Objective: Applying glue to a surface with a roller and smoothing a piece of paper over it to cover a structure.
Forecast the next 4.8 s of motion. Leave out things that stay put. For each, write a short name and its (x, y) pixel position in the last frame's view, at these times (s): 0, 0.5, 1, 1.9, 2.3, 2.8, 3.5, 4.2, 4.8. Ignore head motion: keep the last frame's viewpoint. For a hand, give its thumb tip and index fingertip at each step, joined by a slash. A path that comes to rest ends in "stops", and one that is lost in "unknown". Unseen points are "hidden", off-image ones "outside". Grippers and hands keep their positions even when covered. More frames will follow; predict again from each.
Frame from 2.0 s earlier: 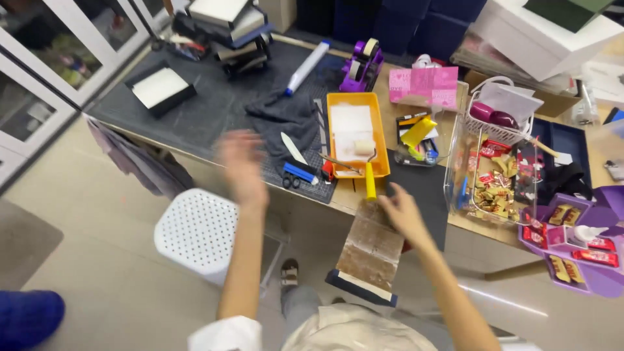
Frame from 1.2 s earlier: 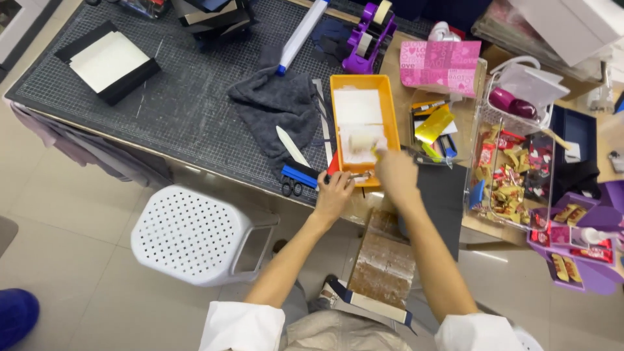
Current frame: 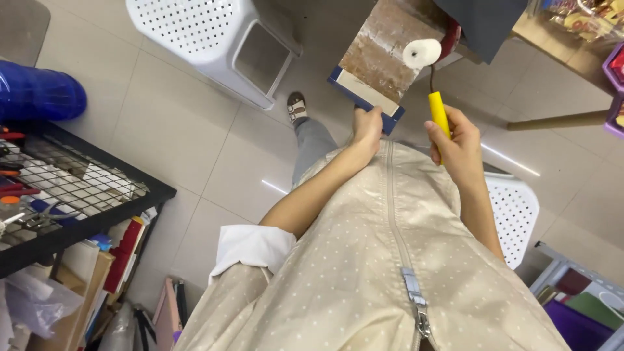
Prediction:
small paint roller with yellow handle: (434, 96) (413, 120) (353, 82) (379, 99) (357, 100) (346, 103) (402, 131) (360, 106) (331, 26)
navy paper-covered box: (366, 98) (356, 100) (355, 100) (360, 96) (357, 99) (357, 99) (353, 99) (357, 99) (326, 96)
left hand: (384, 106)/(370, 103) (363, 103)/(354, 101) (364, 102)/(356, 95) (365, 103)/(359, 97) (365, 100)/(358, 94) (365, 100)/(358, 94) (362, 102)/(356, 97) (364, 103)/(358, 97) (339, 139)/(349, 134)
right hand: (429, 123)/(432, 107) (431, 141)/(421, 125) (379, 100)/(367, 88) (408, 119)/(396, 100) (387, 113)/(374, 99) (377, 109)/(366, 97) (429, 147)/(419, 133) (388, 114)/(378, 102) (334, 59)/(346, 58)

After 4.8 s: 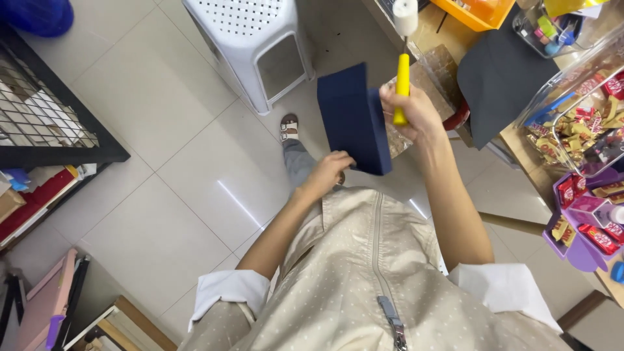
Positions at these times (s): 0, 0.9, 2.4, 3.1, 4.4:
small paint roller with yellow handle: (404, 60) (432, 152) (383, 134) (395, 151) (411, 183)
navy paper-covered box: (355, 119) (369, 130) (371, 134) (371, 134) (364, 131)
left hand: (346, 163)/(357, 162) (371, 137)/(363, 132) (371, 140)/(367, 134) (371, 140)/(367, 132) (364, 136)/(361, 129)
right hand: (381, 90)/(389, 94) (436, 175)/(447, 158) (387, 155)/(385, 136) (395, 166)/(393, 146) (413, 202)/(409, 183)

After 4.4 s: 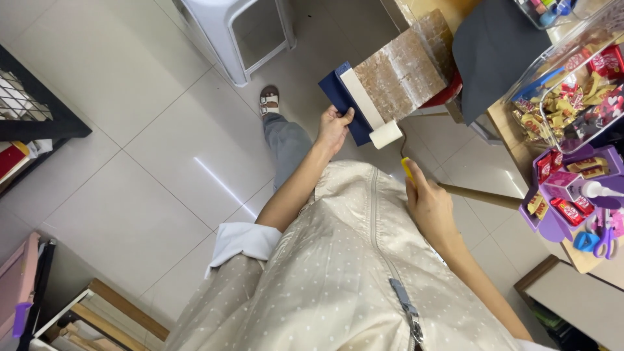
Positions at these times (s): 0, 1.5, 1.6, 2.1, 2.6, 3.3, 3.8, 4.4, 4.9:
small paint roller with yellow handle: (402, 157) (376, 120) (358, 84) outside outside stops
navy paper-covered box: (350, 103) (350, 106) (347, 108) (353, 108) (357, 105) (355, 102) (361, 110) (368, 112) (368, 110)
left hand: (350, 109)/(347, 101) (352, 112)/(348, 104) (354, 112)/(349, 104) (352, 113)/(349, 103) (354, 105)/(353, 98) (352, 103)/(351, 93) (346, 64)/(342, 63) (366, 54)/(358, 67) (360, 43)/(363, 58)
right hand: (403, 177)/(400, 157) (380, 138)/(376, 118) (364, 101)/(362, 80) outside (374, 138)/(385, 126) (395, 118)/(386, 123) (424, 121)/(388, 125) (429, 124)/(388, 127) (430, 126)/(389, 127)

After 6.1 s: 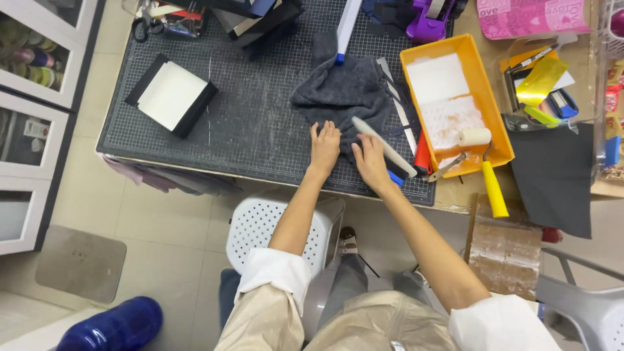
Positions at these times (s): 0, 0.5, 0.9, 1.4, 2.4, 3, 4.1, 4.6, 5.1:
navy paper-covered box: (512, 302) (512, 302) (512, 302) (512, 302) (507, 296) (518, 298) (525, 314) stops
blue and black scraper: (394, 176) (394, 176) (375, 167) (453, 274) (475, 299) hidden (517, 310) (521, 314) (478, 301)
left hand: (339, 134)/(336, 129) (341, 132)/(335, 133) (340, 132)/(337, 134) (435, 203)/(438, 193) (519, 296)/(504, 285) (542, 349)/(564, 349) (520, 304)/(542, 302) (519, 305)/(539, 301) (516, 304)/(536, 298)
right hand: (351, 146)/(355, 135) (353, 142)/(363, 142) (382, 158)/(382, 155) (464, 289)/(480, 265) (494, 285)/(484, 287) (477, 282)/(481, 291) (527, 317)/(544, 319) (521, 316)/(537, 319) (486, 305)/(503, 304)

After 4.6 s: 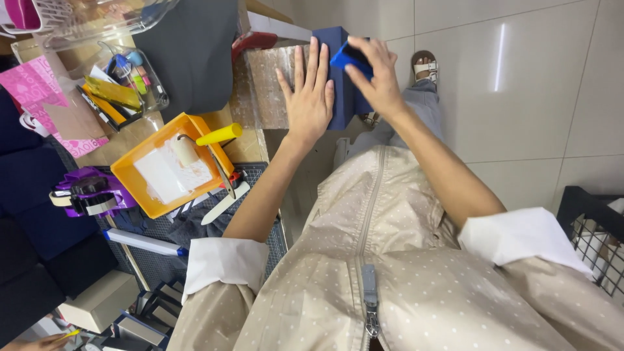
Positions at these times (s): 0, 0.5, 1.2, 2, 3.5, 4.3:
navy paper-covered box: (336, 80) (340, 79) (338, 78) (334, 82) (331, 67) (322, 76)
blue and black scraper: (351, 59) (346, 120) (348, 104) (341, 20) (356, 100) (324, 115)
left hand: (333, 83)/(325, 50) (334, 83)/(324, 50) (334, 83)/(324, 51) (332, 81)/(321, 49) (339, 115)/(315, 84) (351, 124)/(291, 107)
right hand: (346, 76)/(345, 54) (343, 122)/(337, 101) (345, 116)/(346, 92) (341, 29)/(349, 3) (332, 79)/(351, 89) (329, 105)/(304, 100)

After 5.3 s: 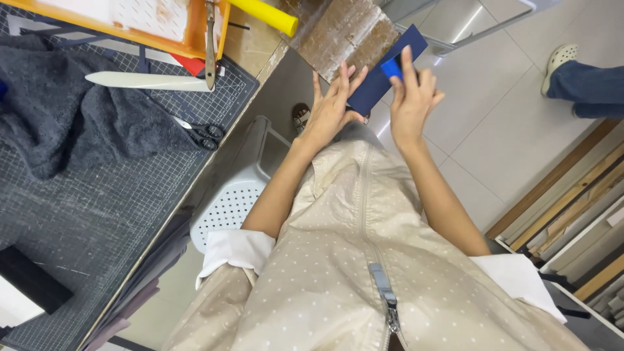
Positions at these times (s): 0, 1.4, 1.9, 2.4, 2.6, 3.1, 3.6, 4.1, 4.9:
navy paper-covered box: (386, 71) (394, 69) (393, 73) (397, 72) (379, 88) (382, 85) (382, 85) (384, 83) (381, 89)
blue and black scraper: (394, 68) (383, 86) (427, 36) (372, 102) (395, 92) (398, 89) (401, 87) (442, 55) (397, 59)
left hand: (369, 123)/(351, 63) (170, 136)/(161, 136) (379, 130)/(356, 77) (437, 36)/(447, 19) (430, 68)/(455, 30) (416, 45)/(463, 14) (410, 36)/(450, 18) (415, 33)/(452, 20) (408, 62)/(400, 25)
right hand: (386, 86)/(392, 60) (381, 94)/(395, 68) (424, 56)/(427, 24) (387, 105)/(386, 88) (395, 98)/(399, 77) (402, 96)/(399, 78) (400, 84)/(397, 70) (430, 57)/(430, 41) (398, 77)/(413, 61)

